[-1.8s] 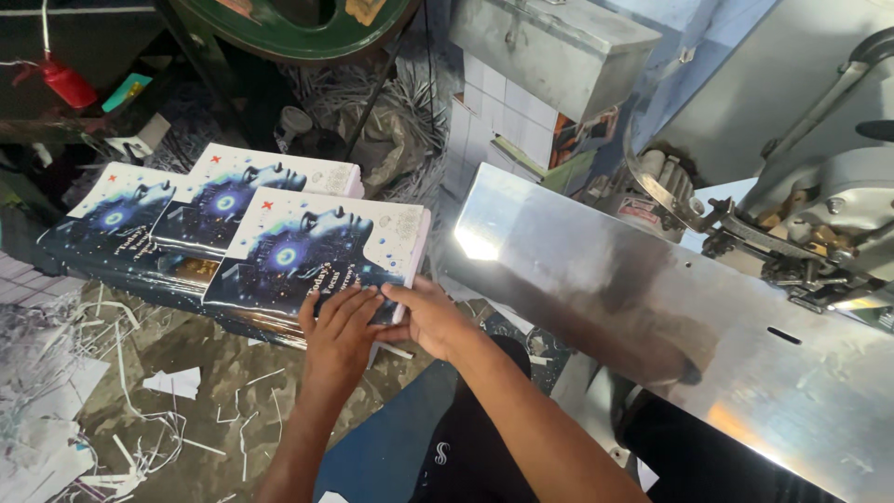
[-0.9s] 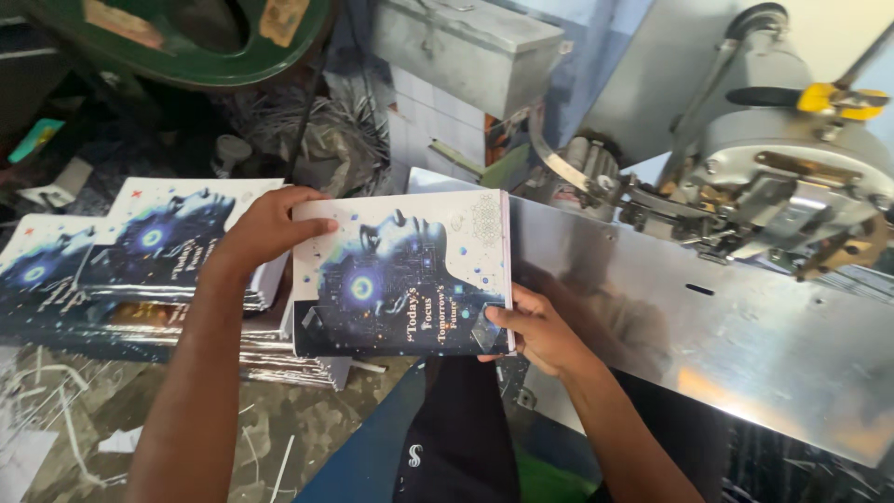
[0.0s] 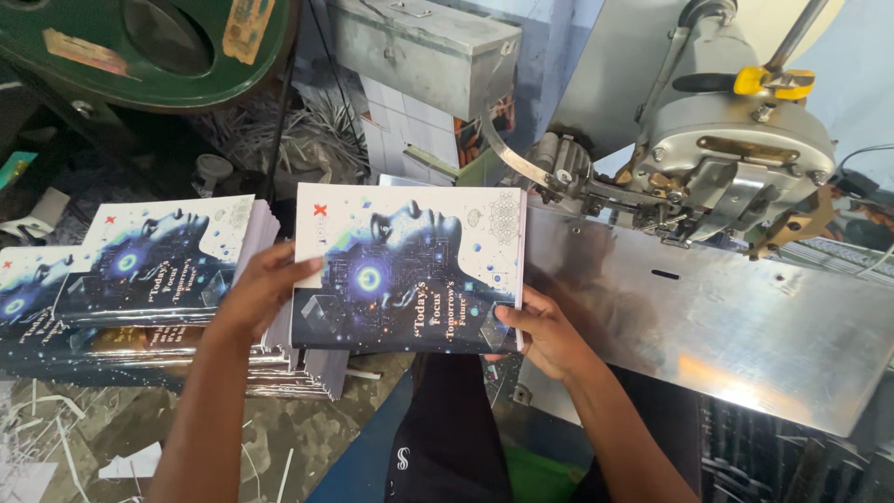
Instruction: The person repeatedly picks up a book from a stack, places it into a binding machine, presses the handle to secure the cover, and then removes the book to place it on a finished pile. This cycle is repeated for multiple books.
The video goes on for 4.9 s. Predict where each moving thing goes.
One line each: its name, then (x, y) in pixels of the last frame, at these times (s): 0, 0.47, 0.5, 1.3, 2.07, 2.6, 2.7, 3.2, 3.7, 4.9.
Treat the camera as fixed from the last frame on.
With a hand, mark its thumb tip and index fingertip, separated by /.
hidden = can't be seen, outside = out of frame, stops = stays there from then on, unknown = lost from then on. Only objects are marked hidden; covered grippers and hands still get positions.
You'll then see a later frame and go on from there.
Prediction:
blue and white book with face cover: (409, 268) (388, 270) (385, 266) (347, 251) (425, 238) (452, 254) (451, 254) (464, 259) (486, 270) (582, 290)
left hand: (318, 265)/(323, 249) (316, 303)/(317, 277) (314, 303)/(315, 277) (243, 274)/(246, 254) (327, 176)/(330, 171) (368, 200)/(365, 185) (370, 200)/(367, 183) (386, 205)/(383, 197) (410, 208)/(404, 204) (501, 226)/(487, 225)
right hand: (501, 309)/(485, 286) (488, 303)/(481, 274) (487, 302)/(483, 270) (464, 328)/(458, 317) (510, 238)/(498, 233) (538, 234)/(526, 233) (538, 234)/(525, 234) (549, 234)/(564, 258) (574, 243)/(584, 267) (687, 266)/(700, 283)

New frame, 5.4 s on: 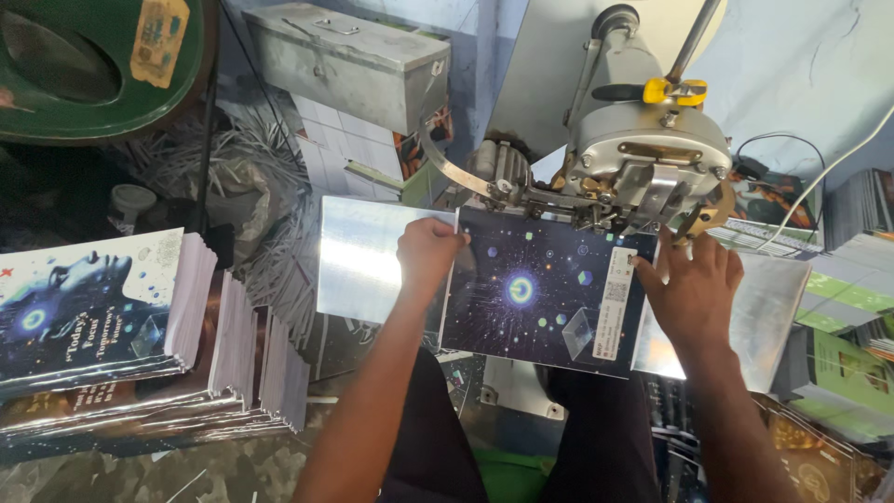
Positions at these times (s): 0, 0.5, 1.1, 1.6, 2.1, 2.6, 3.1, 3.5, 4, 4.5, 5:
blue and white book with face cover: (548, 292) (548, 292) (563, 298) (586, 302) (594, 305) (640, 311) (668, 321) (669, 323) (672, 325) (722, 326) (798, 329)
left hand: (465, 239)/(453, 239) (468, 240)/(454, 243) (479, 244)/(486, 236) (503, 246)/(507, 244) (509, 252)/(514, 244) (549, 276)/(562, 253) (575, 279)/(588, 258) (576, 282)/(589, 260) (579, 286)/(593, 261) (638, 323)/(632, 289) (852, 354)/(821, 355)
right hand: (637, 264)/(664, 227) (640, 271)/(651, 236) (657, 277)/(673, 251) (682, 279)/(695, 247) (693, 282)/(706, 249) (636, 269)/(649, 243) (634, 280)/(646, 245) (636, 280)/(650, 245) (667, 298)/(673, 277) (740, 310)/(743, 251) (880, 364)/(870, 332)

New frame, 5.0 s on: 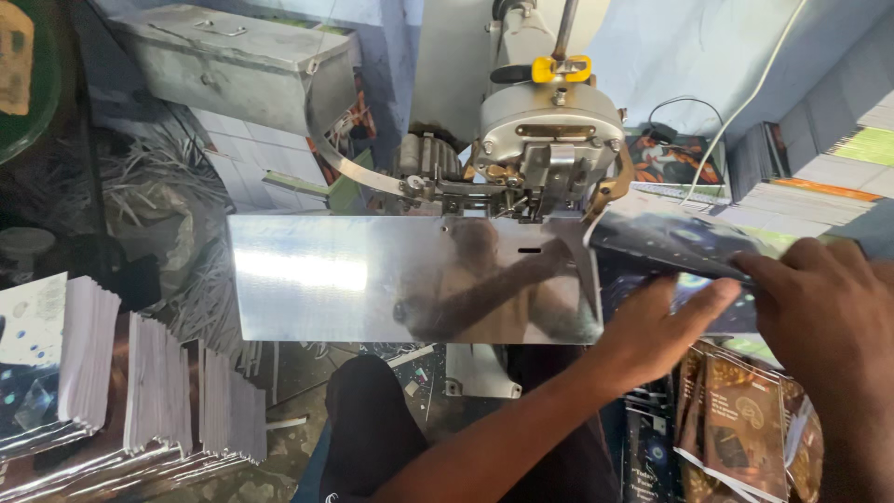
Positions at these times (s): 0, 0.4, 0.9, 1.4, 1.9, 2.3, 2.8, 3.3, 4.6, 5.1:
blue and white book with face cover: (691, 272) (810, 230) (714, 290) (702, 266) (701, 268) (834, 334) (805, 422) (740, 422) hidden hidden
left hand: (725, 288)/(711, 292) (814, 272)/(808, 313) (649, 278)/(659, 293) (616, 248)/(625, 262) (610, 245)/(618, 254) (565, 266)/(572, 269) (542, 275)/(552, 279) (541, 274)/(550, 278) (340, 298)/(320, 257) (220, 338)/(199, 312)
right hand: (762, 291)/(751, 265) (861, 319)/(847, 271) (668, 328)/(673, 270) (719, 340)/(785, 340) (699, 352)/(703, 330) (809, 399)/(814, 382) (790, 436)/(792, 427) (742, 433)/(730, 431) (376, 265)/(364, 229) (348, 254)/(354, 209)

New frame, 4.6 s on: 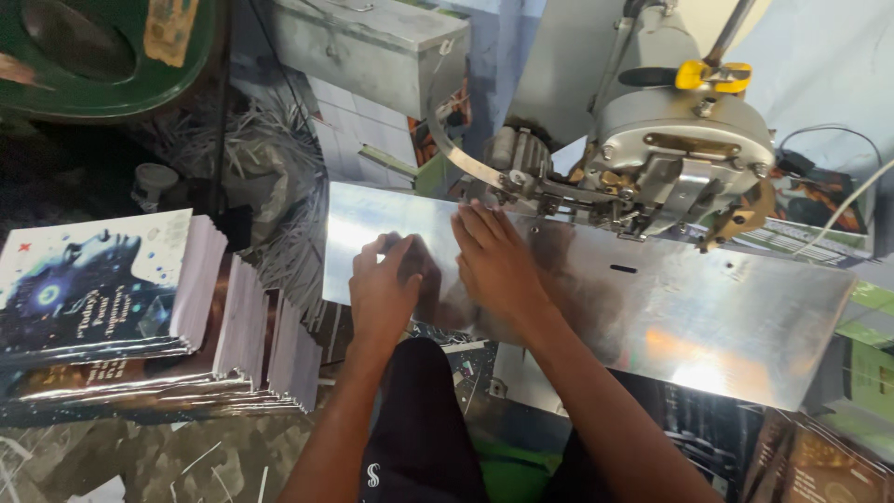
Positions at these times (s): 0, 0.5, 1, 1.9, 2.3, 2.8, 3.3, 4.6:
blue and white book with face cover: (87, 285) (87, 285) (87, 285) (89, 282) (101, 288) (147, 313) (216, 335) (351, 297)
left hand: (418, 279)/(408, 235) (308, 294)/(294, 266) (150, 353)/(144, 303) (160, 333)/(158, 307) (183, 333)/(189, 306) (251, 358)/(252, 332) (306, 377)/(294, 359) (257, 293)/(261, 284)
right hand: (461, 253)/(456, 215) (435, 237)/(450, 193) (434, 236)/(450, 193) (435, 237)/(450, 195) (432, 232)/(448, 188) (289, 317)/(283, 330) (329, 353)/(321, 334) (453, 327)/(443, 302)

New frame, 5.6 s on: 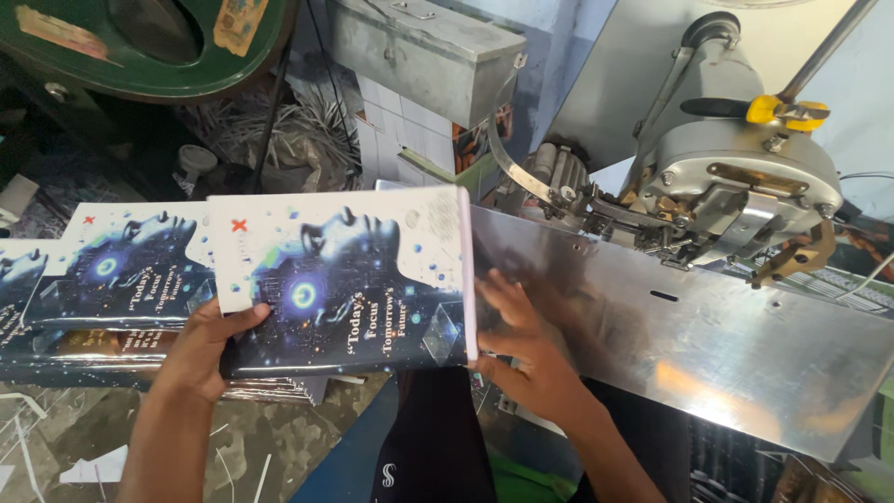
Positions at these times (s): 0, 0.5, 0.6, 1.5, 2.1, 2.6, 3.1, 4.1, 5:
blue and white book with face cover: (342, 282) (345, 248) (356, 232) (444, 258) (462, 267) (485, 274) (531, 288) (590, 306) (599, 311)
left hand: (264, 309)/(267, 289) (236, 226)/(249, 234) (211, 168)/(258, 209) (363, 191)/(362, 190) (390, 194)/(383, 196) (416, 202)/(405, 207) (460, 215)/(446, 219) (520, 230)/(503, 237) (528, 236)/(525, 237)
right hand: (472, 368)/(461, 340) (464, 343)/(450, 326) (468, 319)/(455, 301) (538, 236)/(535, 247) (552, 244)/(559, 260) (585, 256)/(591, 279) (639, 271)/(643, 287) (704, 292)/(723, 266) (716, 299)/(725, 269)

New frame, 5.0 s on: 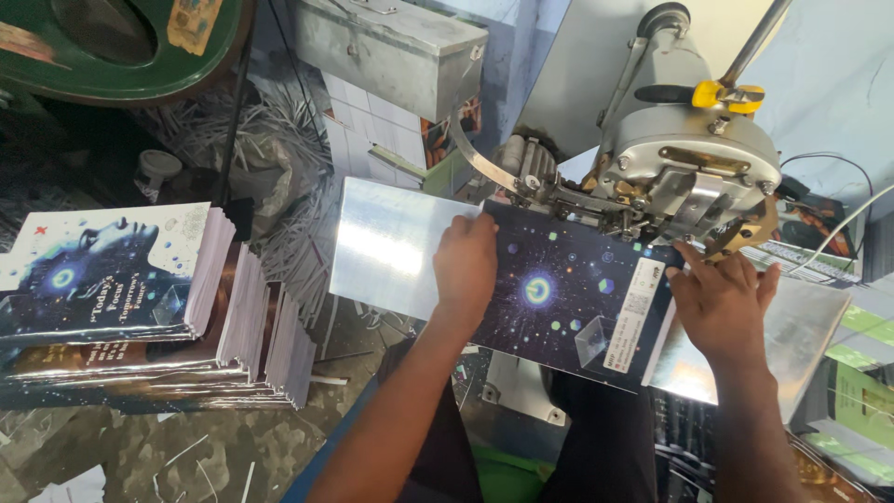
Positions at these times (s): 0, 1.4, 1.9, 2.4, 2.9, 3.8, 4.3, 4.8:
blue and white book with face cover: (564, 296) (634, 315) (677, 330) (703, 338) (706, 338) (765, 344) (858, 339) outside
left hand: (493, 227)/(490, 228) (550, 262)/(558, 236) (587, 274)/(599, 250) (608, 282)/(620, 258) (613, 284)/(626, 259) (692, 348)/(674, 316) outside outside
right hand: (673, 279)/(680, 249) (744, 289)/(753, 265) (666, 283)/(676, 248) (695, 291)/(701, 254) (700, 290)/(703, 255) (805, 335)/(811, 268) outside outside

